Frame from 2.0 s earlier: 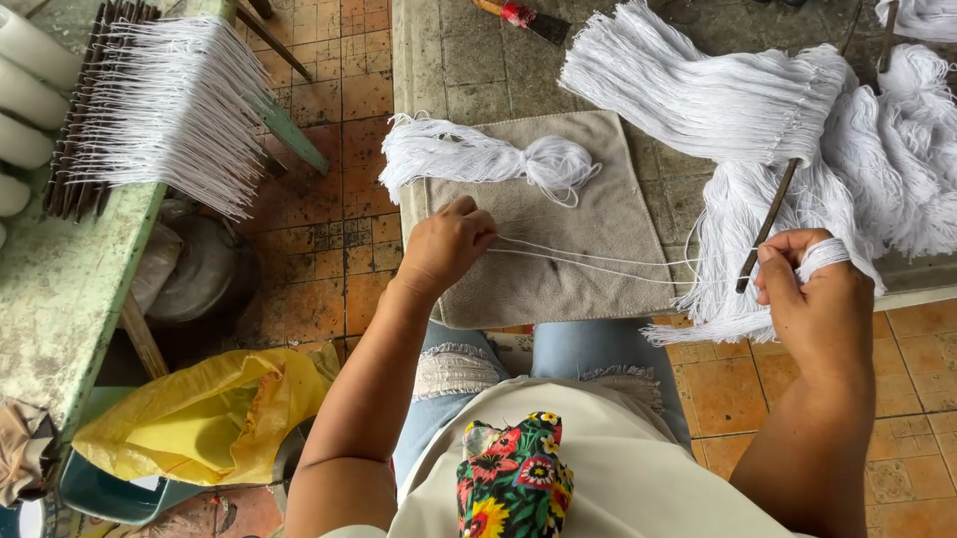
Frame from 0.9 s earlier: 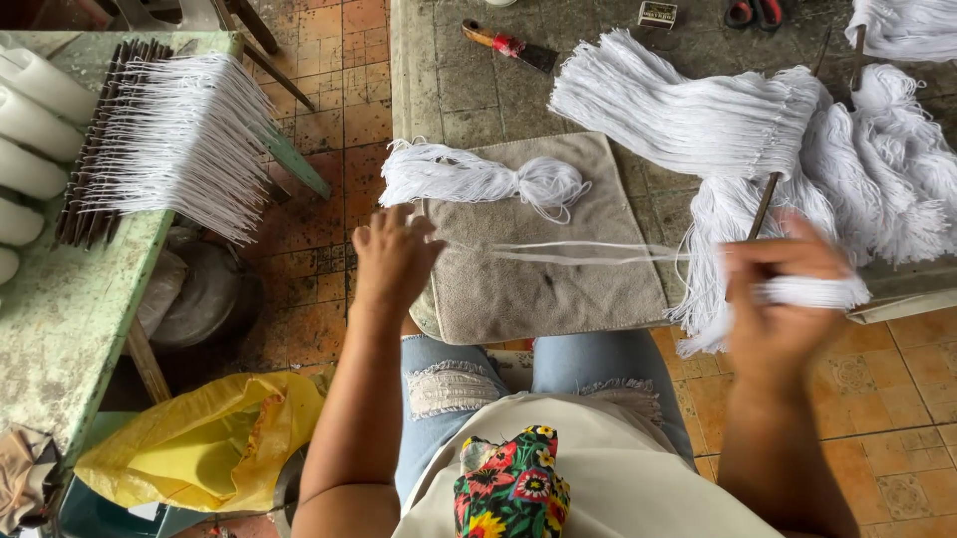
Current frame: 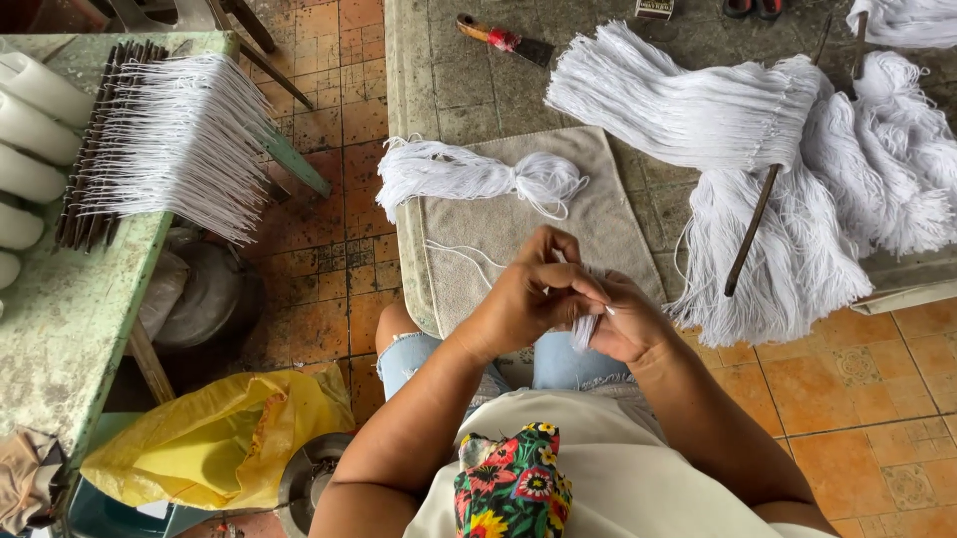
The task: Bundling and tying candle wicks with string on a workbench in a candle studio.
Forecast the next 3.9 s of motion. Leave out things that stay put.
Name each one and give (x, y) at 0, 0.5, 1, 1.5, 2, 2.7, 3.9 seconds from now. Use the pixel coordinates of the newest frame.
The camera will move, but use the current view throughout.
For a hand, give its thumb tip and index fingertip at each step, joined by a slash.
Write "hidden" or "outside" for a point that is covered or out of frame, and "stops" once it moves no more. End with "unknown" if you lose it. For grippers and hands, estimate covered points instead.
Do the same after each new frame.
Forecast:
bunch of looped white wicks: (588, 314) (633, 279) (646, 278) (590, 307) (811, 406) (570, 198) (754, 261)
single white wick strand: (493, 269) (517, 275) (539, 276) (535, 280) (722, 354) hidden hidden
left hand: (600, 305)/(600, 294) (574, 267)/(575, 265) (583, 272)/(575, 266) (590, 267)/(592, 262) (526, 217)/(522, 222) (542, 196)/(540, 191) (500, 240)/(500, 244)
right hand: (572, 278)/(566, 287) (591, 264)/(590, 271) (593, 266)/(592, 268) (561, 358)/(562, 344) (948, 491)/outside (543, 209)/(550, 199) (700, 248)/(695, 249)

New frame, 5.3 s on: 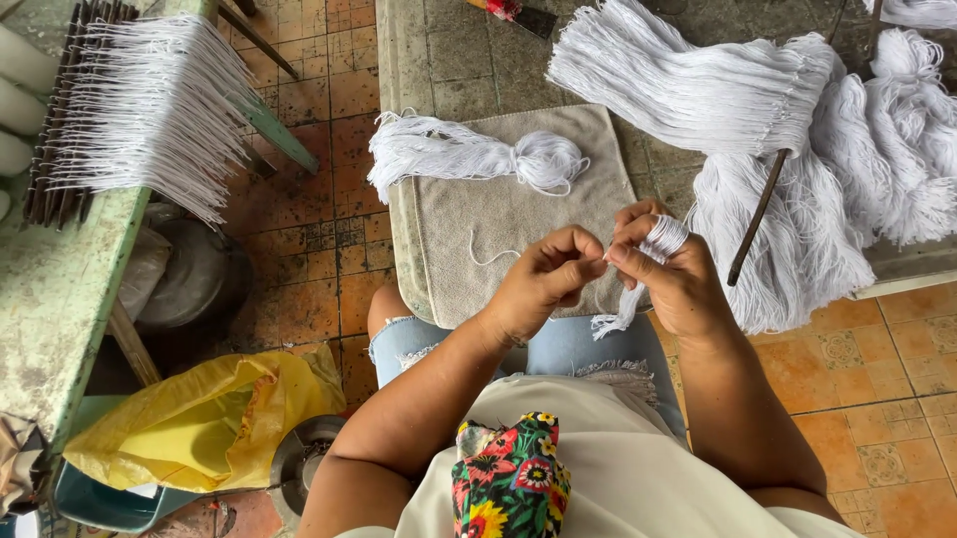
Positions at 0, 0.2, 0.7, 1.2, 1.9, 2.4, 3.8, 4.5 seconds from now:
bunch of looped white wicks: (661, 242) (658, 247) (651, 253) (638, 329) (660, 321) (654, 322) (658, 268) (645, 261)
single white wick strand: (538, 260) (554, 261) (581, 256) (577, 240) (578, 250) (586, 261) (508, 272) (509, 261)
left hand: (603, 269)/(600, 263) (595, 264)/(598, 264) (599, 260)/(597, 263) (467, 200)/(460, 212) (451, 207)/(447, 204) (476, 200)/(471, 199) (598, 264)/(595, 251) (582, 248)/(582, 239)
right hand: (615, 249)/(615, 257) (616, 258)/(613, 265) (642, 246)/(629, 253) (692, 256)/(686, 250) (747, 251)/(741, 252) (729, 249)/(724, 254) (603, 251)/(601, 248) (598, 260)/(602, 255)

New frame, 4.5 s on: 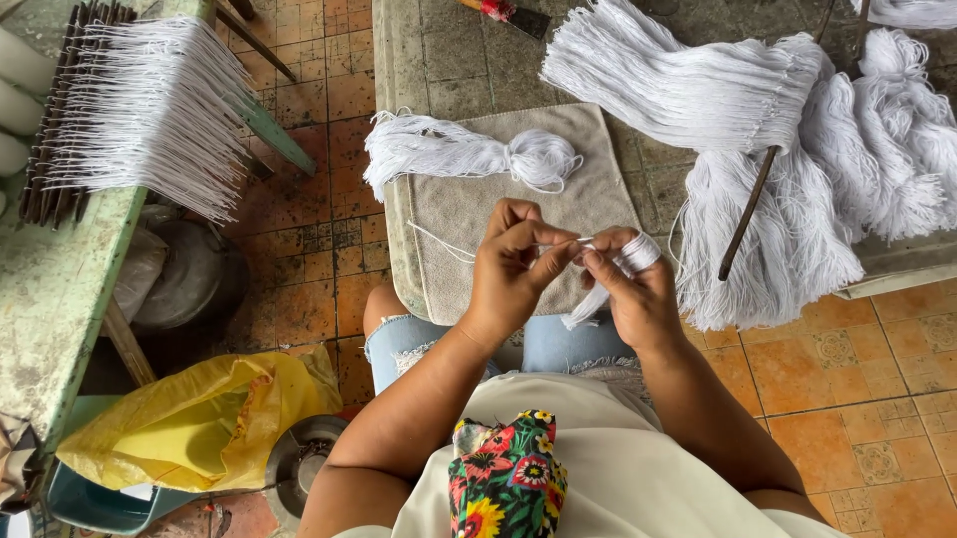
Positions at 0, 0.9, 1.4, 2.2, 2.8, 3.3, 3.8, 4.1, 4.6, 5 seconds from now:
bunch of looped white wicks: (636, 257) (618, 271) (647, 294) (603, 177) (571, 163) (794, 208) (748, 227) (823, 234) (853, 324) (673, 235)
single white wick strand: (501, 257) (544, 256) (595, 277) hidden hidden hidden hidden hidden hidden hidden
single white wick strand: hidden hidden hidden hidden hidden (662, 154) (624, 233) (661, 253) (707, 300) (601, 241)
left hand: (573, 243)/(572, 235) (579, 255)/(575, 247) (602, 285)/(604, 275) (529, 187)/(526, 177) (521, 183)/(519, 152) (507, 182)/(513, 135) (591, 194)/(606, 171) (628, 238)/(663, 189) (593, 256)/(601, 242) (629, 257)/(634, 225)
right hand: (589, 256)/(594, 252) (635, 238)/(627, 251) (650, 285)/(670, 216) (567, 173)/(564, 162) (542, 176)/(547, 171) (814, 161)/(821, 156) (678, 221)/(678, 216) (751, 210)/(759, 209) (880, 250)/(880, 254) (624, 241)/(625, 240)

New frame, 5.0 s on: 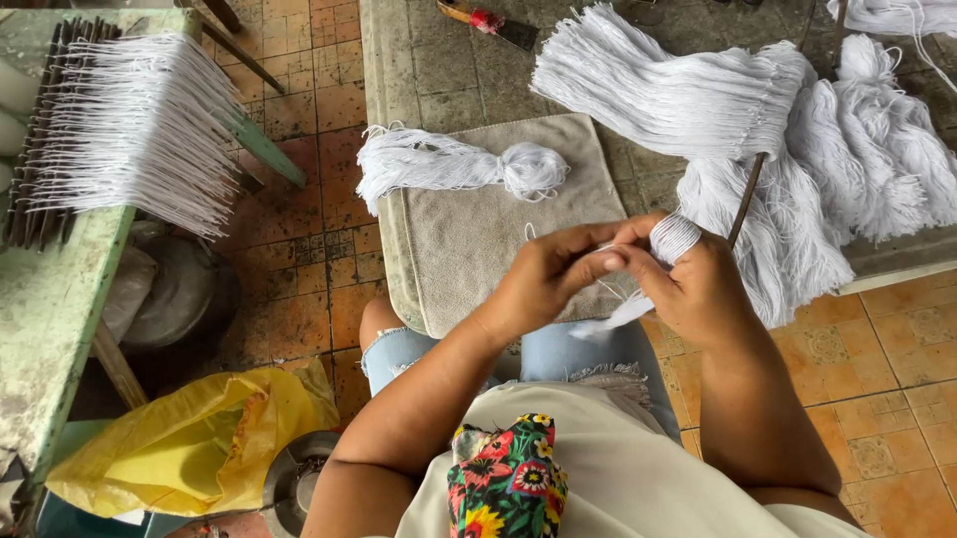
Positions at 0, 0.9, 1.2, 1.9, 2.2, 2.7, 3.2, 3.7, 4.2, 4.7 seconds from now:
bunch of looped white wicks: (670, 242) (777, 259) (810, 254) (794, 246) (814, 274) (766, 264) (656, 289) (581, 308) (632, 258) (614, 275)
single white wick strand: (598, 250) (589, 258) (598, 256) (591, 255) (618, 238) (584, 233) (518, 243) (496, 244) (534, 263) (548, 263)
left hand: (627, 265)/(630, 233) (468, 214)/(466, 209) (484, 221)/(477, 222) (447, 236)/(442, 233) (444, 232)/(437, 227) (469, 227)/(474, 218) (592, 266)/(589, 250) (593, 286)/(595, 275) (571, 263)/(570, 259) (579, 268)/(575, 258)
right hand: (621, 250)/(622, 249) (730, 251)/(726, 260) (754, 245)/(763, 225) (747, 231)/(747, 218) (808, 240)/(814, 214) (697, 243)/(716, 231) (595, 252)/(611, 222) (580, 270)/(570, 268) (586, 250)/(587, 252) (629, 245)/(620, 262)

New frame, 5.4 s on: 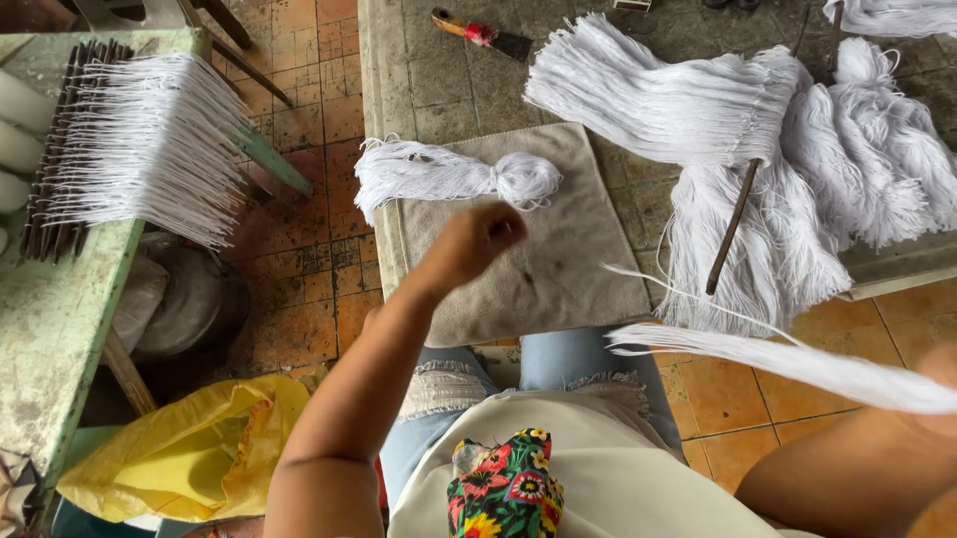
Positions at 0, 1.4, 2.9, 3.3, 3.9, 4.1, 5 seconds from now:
bunch of looped white wicks: (837, 374) (602, 233) (817, 264) (813, 264) (801, 261) (854, 269) (639, 283)
single white wick strand: hidden (544, 189) (604, 256) (605, 263) (596, 271) (618, 267) (498, 266)
left hand: (521, 236)/(524, 233) (521, 149)/(523, 146) (435, 235)/(431, 239) (465, 223)/(462, 220) (466, 258)/(456, 259) (464, 255)/(455, 255) (593, 276)/(601, 252)
right hand: (952, 392)/outside (574, 202)/(569, 187) (775, 263)/(757, 252) (770, 263)/(753, 255) (745, 249)/(746, 236) (794, 251)/(799, 237) (584, 267)/(599, 218)

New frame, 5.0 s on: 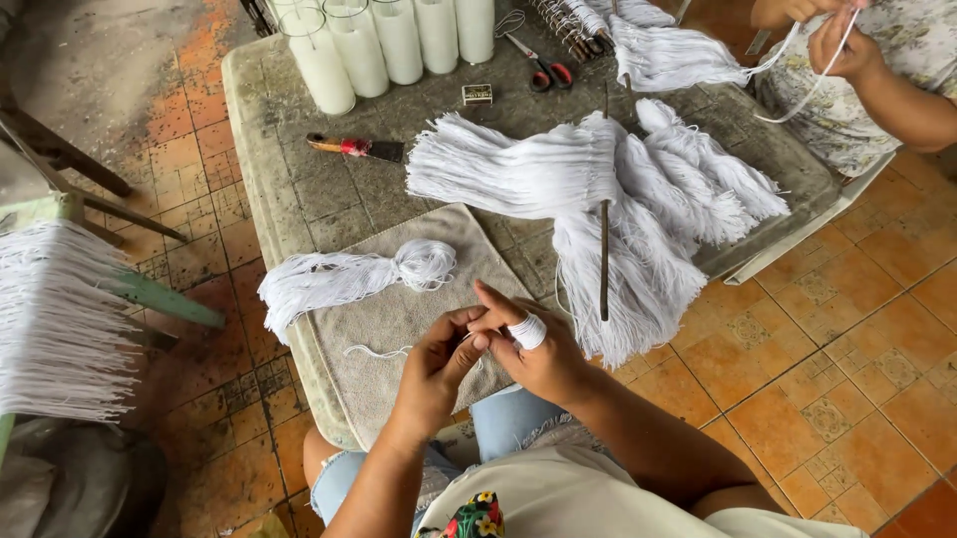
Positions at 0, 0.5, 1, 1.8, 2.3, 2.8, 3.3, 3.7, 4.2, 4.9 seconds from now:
bunch of looped white wicks: (526, 330) (502, 343) (507, 313) (510, 309) (483, 354) (479, 302) (477, 270) (470, 270) (704, 281) (613, 283)
single white wick strand: (404, 351) (418, 346) (410, 345) (422, 341) (418, 348) hidden hidden hidden hidden hidden
single white wick strand: hidden hidden hidden hidden hidden hidden hidden (433, 275) (600, 288) (492, 309)
left hand: (491, 334)/(494, 311) (475, 339)/(478, 336) (446, 320)/(445, 317) (459, 329)/(458, 325) (467, 334)/(468, 328) (442, 328)/(446, 325) (434, 277)/(430, 274) (409, 263)/(409, 253) (402, 260)/(404, 248) (387, 338)/(389, 342)
right hand: (479, 329)/(474, 286) (479, 324)/(466, 327) (468, 322)/(468, 326) (482, 317)/(481, 321) (472, 388)/(478, 387) unknown

